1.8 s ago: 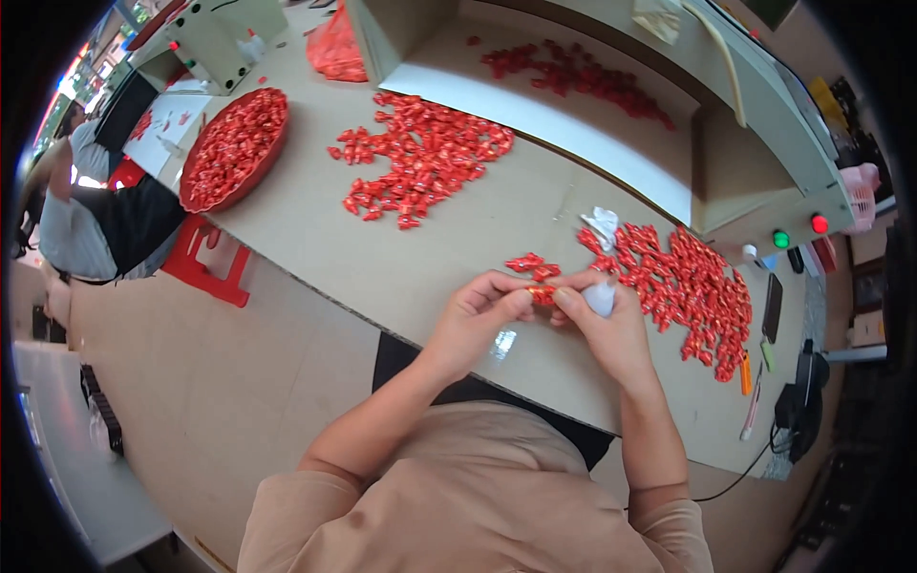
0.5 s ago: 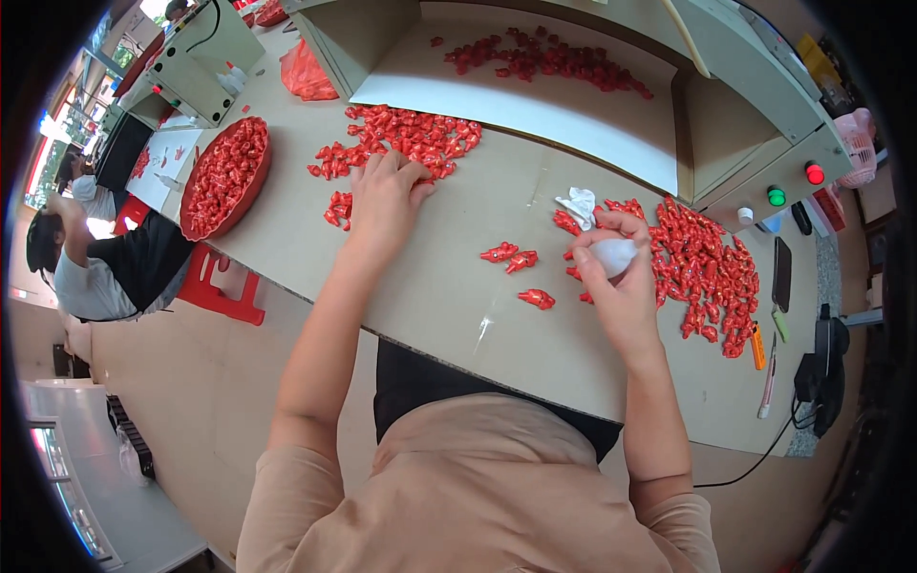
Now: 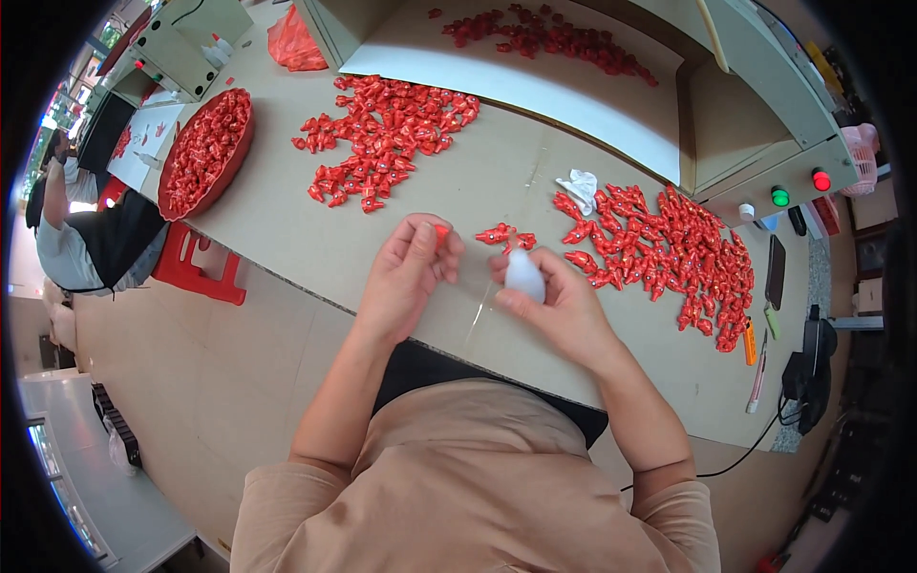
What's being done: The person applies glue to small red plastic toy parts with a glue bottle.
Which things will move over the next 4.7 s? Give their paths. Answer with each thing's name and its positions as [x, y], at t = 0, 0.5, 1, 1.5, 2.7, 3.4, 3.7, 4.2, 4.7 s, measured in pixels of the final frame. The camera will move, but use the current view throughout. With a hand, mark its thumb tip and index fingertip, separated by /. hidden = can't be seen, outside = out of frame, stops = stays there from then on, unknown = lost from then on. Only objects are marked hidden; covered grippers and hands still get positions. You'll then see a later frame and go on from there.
white glue bottle: [524, 276] [587, 261] [576, 284] [567, 285] [574, 284] [567, 289] [567, 288] [603, 236] [638, 77]
red plastic toy head part: [440, 232] [480, 263] [486, 272] [488, 275] [489, 276] [485, 272] [486, 272] [473, 254] [465, 251]
left hand: [429, 228]/[452, 221] [462, 251]/[500, 247] [468, 252]/[495, 270] [472, 253]/[497, 273] [470, 255]/[501, 272] [465, 252]/[491, 265] [467, 253]/[494, 265] [453, 247]/[479, 252] [443, 242]/[471, 252]
right hand: [501, 301]/[504, 274] [596, 269]/[585, 252] [558, 288]/[579, 270] [542, 290]/[566, 275] [543, 288]/[569, 272] [538, 294]/[560, 278] [544, 294]/[564, 277] [590, 240]/[606, 231] [619, 78]/[627, 77]

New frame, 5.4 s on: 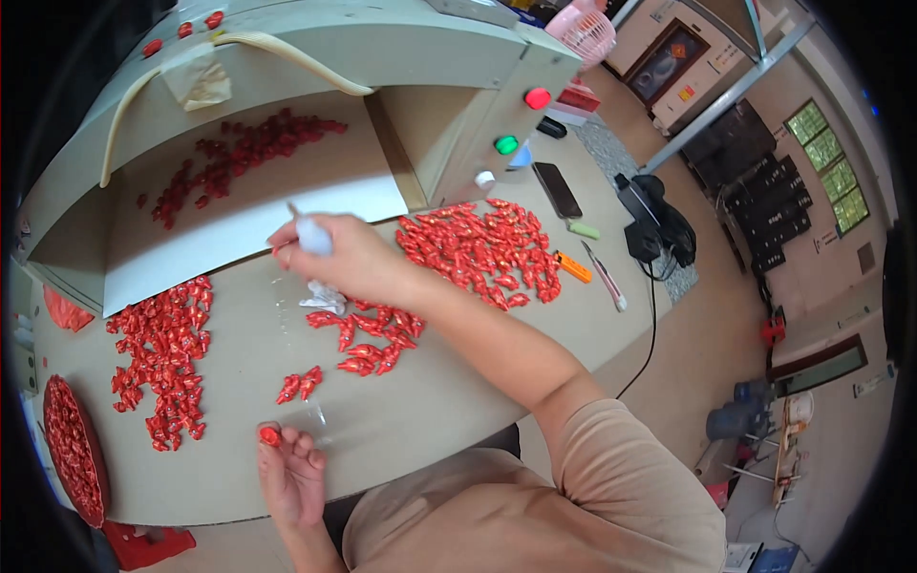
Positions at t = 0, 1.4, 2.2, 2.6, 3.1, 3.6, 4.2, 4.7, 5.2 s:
white glue bottle: [312, 235] [390, 401] [392, 393] [383, 391] [384, 391] [384, 393] [385, 390] [382, 383] [385, 398]
red plastic toy head part: [269, 435] [340, 420] [347, 420] [341, 422] [342, 419] [338, 420] stops
left hand: [260, 445]/[269, 426] [326, 430]/[338, 418] [343, 431]/[343, 417] [339, 432]/[339, 418] [339, 430]/[336, 412] [335, 430]/[335, 414] [335, 429]/[333, 414] [337, 436]/[326, 412] [321, 431]/[325, 420]
right hand: [287, 257]/[284, 250] [358, 422]/[347, 407] [361, 416]/[355, 406] [355, 416]/[352, 409] [354, 416]/[351, 410] [354, 417]/[346, 407] [353, 412]/[349, 405] [355, 406]/[349, 401] [355, 423]/[340, 405]

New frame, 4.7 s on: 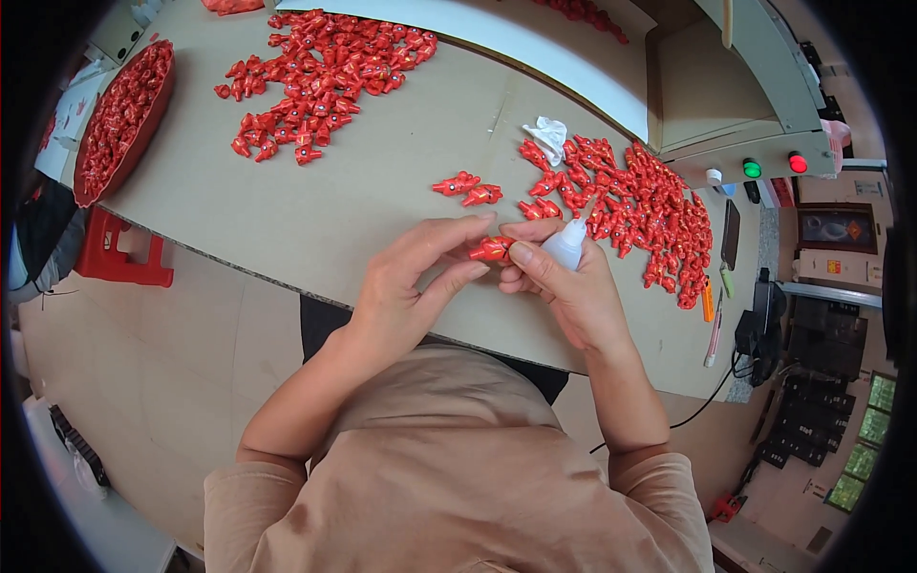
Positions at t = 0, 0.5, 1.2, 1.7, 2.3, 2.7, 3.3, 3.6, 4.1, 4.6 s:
white glue bottle: [565, 245] [558, 260] [552, 272] [545, 275] [607, 268] [641, 281] [543, 282] [527, 232] [542, 220] [609, 219]
red plastic toy head part: [483, 251] [479, 246] [483, 254] [478, 253] [440, 205] hidden hidden hidden hidden hidden
red plastic toy body part: [502, 249] [500, 246] [500, 252] [493, 252] [452, 207] hidden hidden hidden hidden hidden
red plastic toy head part: hidden hidden hidden hidden hidden hidden hidden hidden [360, 167] [470, 192]
left hand: [473, 259]/[485, 228] [462, 242]/[469, 237] [462, 242]/[463, 248] [465, 244]/[462, 250] [466, 221]/[462, 169] [539, 218]/[556, 164] outside [417, 377]/[453, 365] [361, 161]/[371, 158] [447, 176]/[474, 184]
right hand: [521, 244]/[509, 237] [508, 260]/[500, 233] [499, 267]/[501, 238] [493, 266]/[497, 242] [564, 250]/[572, 223] [607, 249]/[618, 229] [502, 288]/[482, 255] [489, 232]/[484, 204] [509, 232]/[516, 195] [606, 234]/[603, 206]

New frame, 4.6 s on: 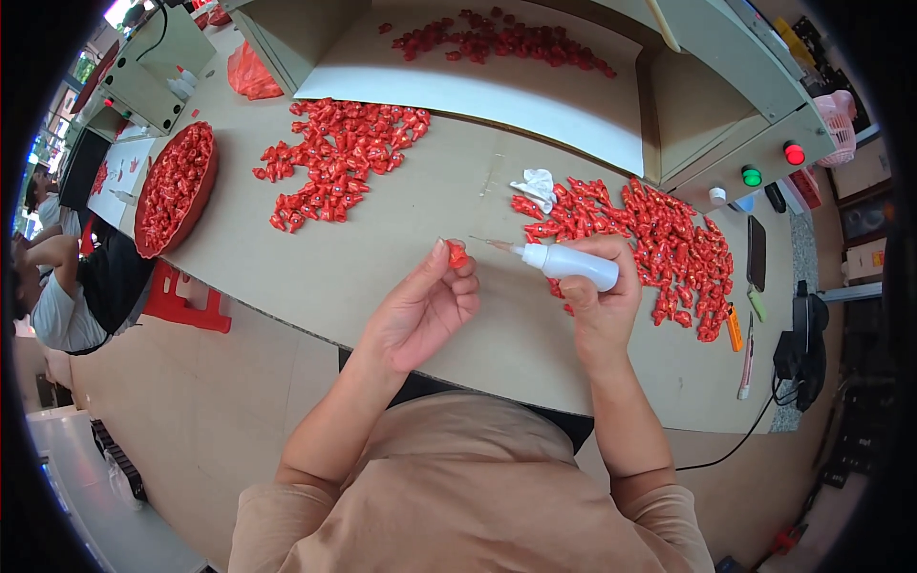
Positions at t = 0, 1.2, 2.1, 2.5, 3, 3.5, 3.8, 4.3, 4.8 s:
white glue bottle: [573, 265] [554, 286] [559, 284] [559, 281] [584, 188] [482, 52] [510, 53] [566, 244] [557, 266]
red plastic toy head part: [456, 255] [473, 267] [474, 270] [469, 262] [436, 247] [430, 262] [432, 254] [474, 273] [486, 280]
red plastic toy body part: hidden hidden hidden hidden hidden hidden [480, 68] [511, 253] [498, 278]
left hand: [436, 242]/[458, 248] [456, 257]/[473, 268] [454, 266]/[471, 262] [449, 262]/[461, 252] [421, 251]/[440, 246] [411, 258]/[433, 262] [412, 256]/[433, 254] [453, 276]/[474, 260] [465, 284]/[481, 269]
right hand: [564, 280]/[572, 252] [521, 297]/[552, 274] [526, 294]/[557, 275] [529, 289]/[558, 273] [567, 191]/[585, 175] [475, 57]/[486, 41] [479, 66]/[485, 64] [524, 252]/[523, 238] [508, 277]/[508, 266]

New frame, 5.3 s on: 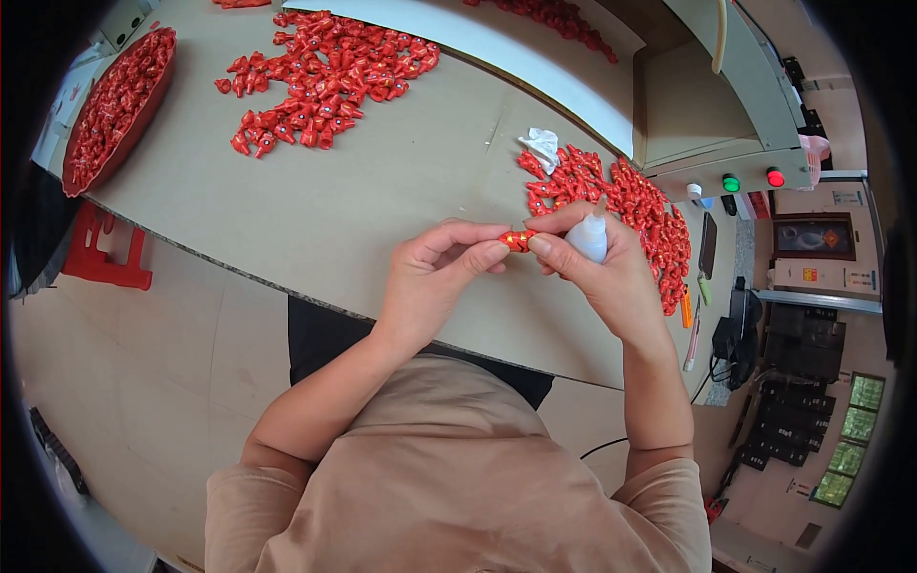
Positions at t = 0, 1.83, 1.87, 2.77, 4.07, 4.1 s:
white glue bottle: [586, 239] [581, 248] [581, 248] [576, 235] [489, 267] [491, 255]
red plastic toy head part: [510, 241] [516, 259] [516, 259] [506, 238] hidden hidden
left hand: [495, 246]/[503, 231] [505, 265]/[510, 254] [505, 265]/[511, 253] [487, 233]/[494, 224] [330, 158]/[319, 141] [334, 160]/[323, 142]
right hand: [537, 240]/[534, 232] [536, 256]/[530, 253] [536, 256]/[530, 253] [533, 235]/[521, 228] [478, 278]/[479, 253] [477, 269]/[479, 247]

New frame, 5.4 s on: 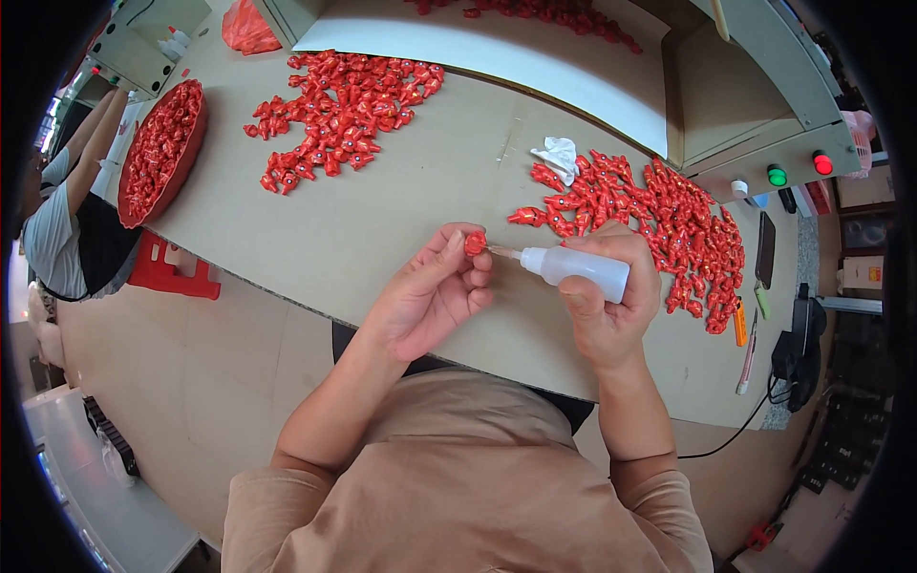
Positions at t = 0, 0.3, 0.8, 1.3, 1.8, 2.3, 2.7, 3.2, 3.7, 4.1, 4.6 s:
white glue bottle: [579, 269] [573, 269] [577, 265] [582, 266] [582, 266] [610, 191] [622, 48] [625, 51] [556, 246] [567, 251] [553, 271]
red plastic toy head part: [474, 244] [476, 245] [479, 246] [480, 242] [480, 240] [442, 223] [440, 240] [453, 247] [457, 230] [468, 242] [481, 250]
red plastic toy body part: hidden hidden hidden hidden hidden hidden hidden [591, 51] [497, 220] [494, 230] [489, 251]
right hand: [541, 287]/[580, 250] [531, 282]/[572, 254] [536, 275]/[576, 249] [538, 275]/[579, 248] [540, 272]/[579, 249] [591, 204]/[609, 188] [601, 52]/[603, 49] [595, 53]/[595, 45] [506, 234]/[508, 206] [509, 246]/[506, 219] [508, 263]/[498, 236]

